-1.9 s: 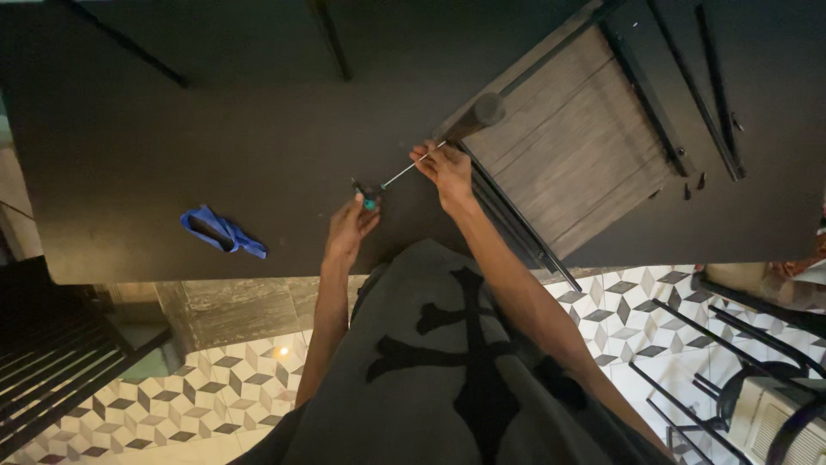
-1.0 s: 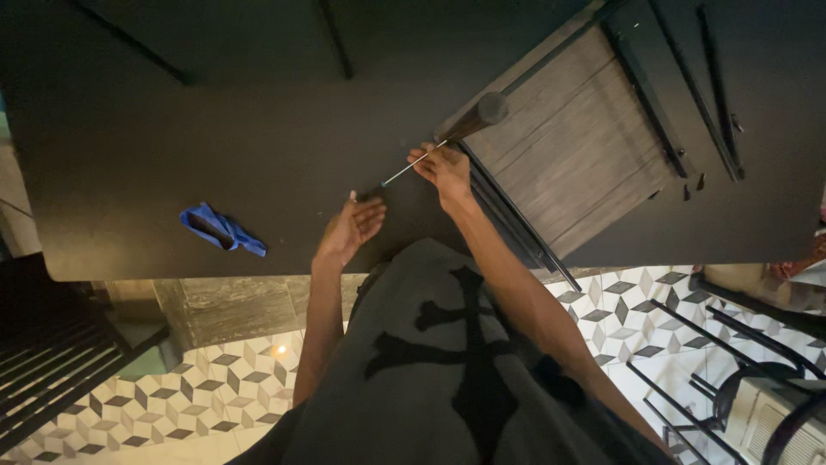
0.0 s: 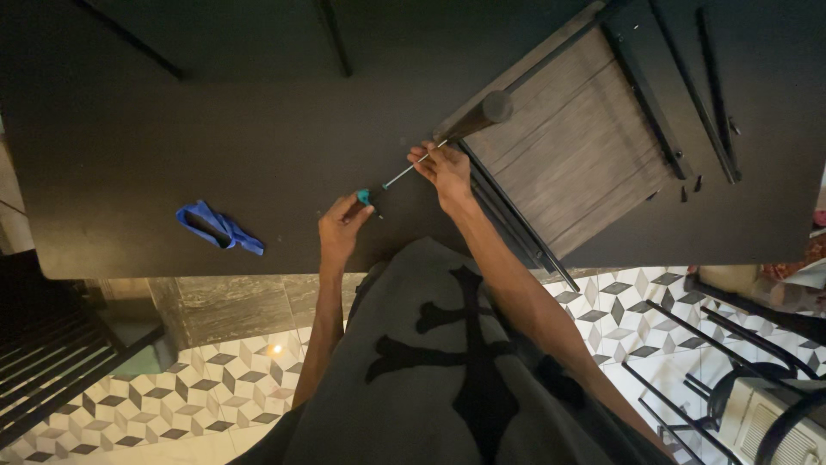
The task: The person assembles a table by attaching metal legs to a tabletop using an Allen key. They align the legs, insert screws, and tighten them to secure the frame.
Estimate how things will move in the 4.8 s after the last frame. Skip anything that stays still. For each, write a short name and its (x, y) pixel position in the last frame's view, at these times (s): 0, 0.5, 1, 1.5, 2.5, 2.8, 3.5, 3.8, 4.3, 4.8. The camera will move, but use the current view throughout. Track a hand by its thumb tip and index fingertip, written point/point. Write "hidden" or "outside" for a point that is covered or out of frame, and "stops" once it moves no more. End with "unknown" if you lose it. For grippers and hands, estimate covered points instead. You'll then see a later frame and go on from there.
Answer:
left hand: (372, 208)/(363, 194) (352, 194)/(377, 208) (373, 201)/(380, 201) (370, 201)/(374, 192) (373, 205)/(372, 198) (374, 204)/(372, 196) (366, 201)/(369, 194) (354, 201)/(358, 194) (360, 196)/(361, 190) (362, 197)/(353, 186)
right hand: (431, 145)/(424, 146) (430, 146)/(422, 146) (432, 146)/(422, 146) (432, 145)/(422, 145) (431, 144)/(421, 145) (432, 145)/(422, 145) (431, 145)/(421, 147) (430, 156)/(422, 155) (478, 121)/(472, 117) (475, 119)/(468, 120)

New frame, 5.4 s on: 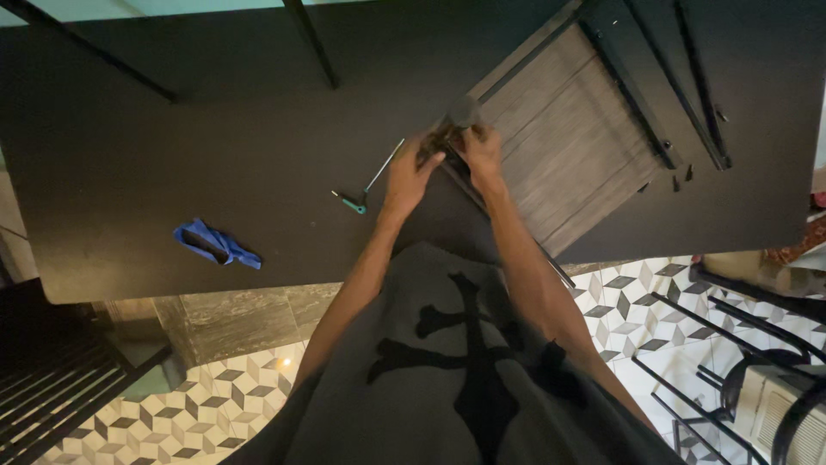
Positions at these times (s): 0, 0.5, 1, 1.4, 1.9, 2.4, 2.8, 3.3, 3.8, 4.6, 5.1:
wooden tabletop with black metal legs: (558, 137) (562, 139) (562, 137) (562, 137) (562, 140) (551, 134) (564, 132) (568, 125) (569, 129) stops
small black screw: (667, 143) (667, 143) (667, 143) (667, 143) (667, 143) (667, 143) (667, 143) (667, 143) (667, 143) (667, 143) (650, 128)
left hand: (442, 154)/(428, 130) (446, 145)/(434, 126) (435, 151)/(428, 141) (431, 149)/(430, 141) (432, 148)/(430, 142) (473, 177)/(472, 177) (472, 152)/(469, 143) (482, 186)/(484, 187) (479, 184)/(479, 180) (564, 152)/(555, 128) (609, 136)/(610, 118)
right hand: (465, 123)/(458, 125) (462, 122)/(462, 125) (456, 117)/(452, 125) (458, 117)/(456, 122) (456, 122)/(454, 122) (495, 197)/(496, 189) (540, 216)/(543, 201) (680, 163)/(689, 151) (672, 161)/(668, 157) (671, 190)/(663, 187) (662, 201)/(656, 195)

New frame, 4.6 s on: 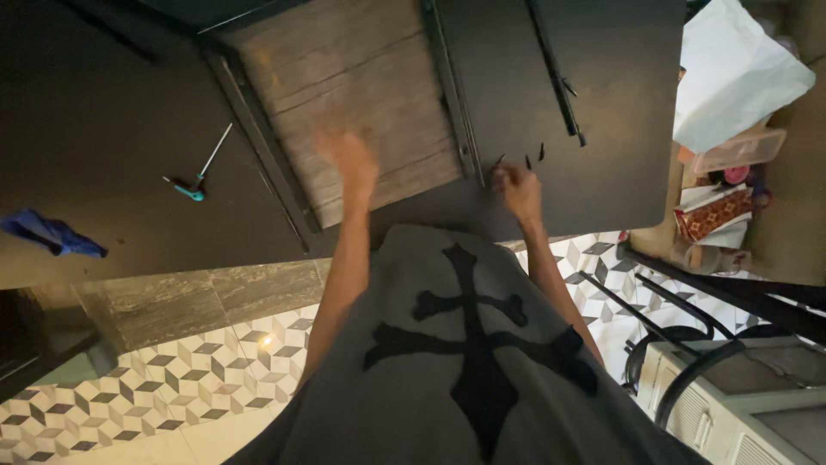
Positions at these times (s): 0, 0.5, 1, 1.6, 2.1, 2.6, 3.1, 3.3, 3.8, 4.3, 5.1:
small black screw: (443, 102) (439, 104) (451, 128) (465, 152) hidden hidden hidden hidden hidden hidden hidden
left hand: (368, 130)/(352, 105) (437, 113)/(434, 93) (451, 129)/(449, 119) (467, 149)/(469, 141) (462, 154)/(467, 144) (466, 152)/(467, 144) (465, 151)/(466, 145) (464, 152)/(464, 145) (464, 153)/(466, 146) (462, 152)/(468, 143) (465, 162)/(457, 146)
right hand: (502, 170)/(498, 168) (496, 182)/(494, 176) (461, 179)/(477, 167) (466, 176)/(476, 168) (463, 176)/(477, 167) (463, 175)/(476, 163) (463, 175)/(477, 164) (463, 175)/(476, 163) (462, 175)/(475, 162) (462, 172)/(475, 159) (468, 154)/(467, 143)

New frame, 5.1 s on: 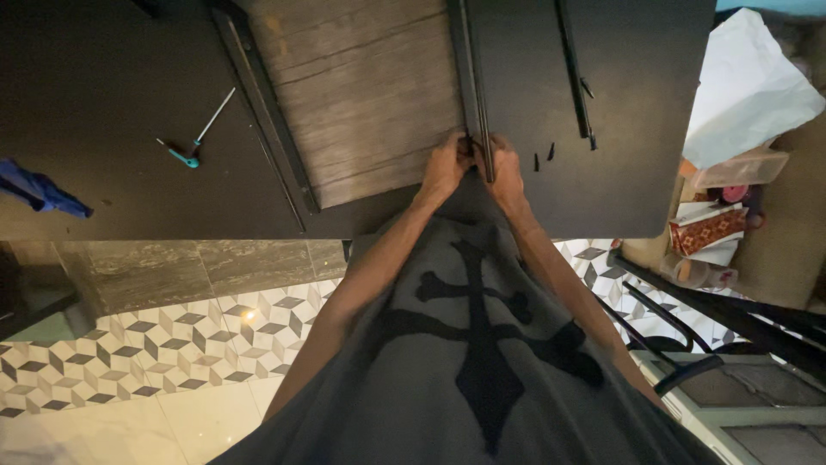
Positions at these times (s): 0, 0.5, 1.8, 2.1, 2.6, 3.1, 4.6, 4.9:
left hand: (473, 157)/(466, 139) (474, 162)/(465, 132) (476, 164)/(469, 116) stops

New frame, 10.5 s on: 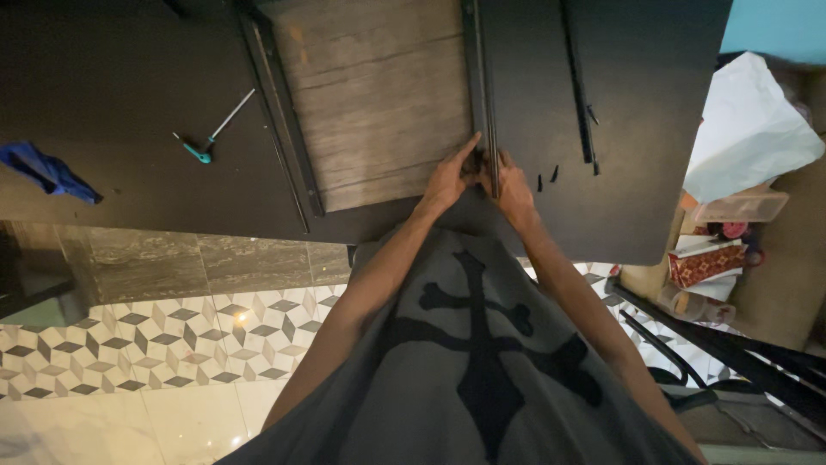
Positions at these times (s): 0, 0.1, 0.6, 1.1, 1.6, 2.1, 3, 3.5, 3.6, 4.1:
left hand: (478, 182)/(477, 132) (478, 181)/(477, 133) (479, 180)/(479, 134) (479, 181)/(479, 134) (482, 182)/(479, 134) (479, 183)/(477, 133) (477, 176)/(480, 131) (479, 183)/(477, 132) (480, 182)/(477, 132) (458, 180)/(462, 141)

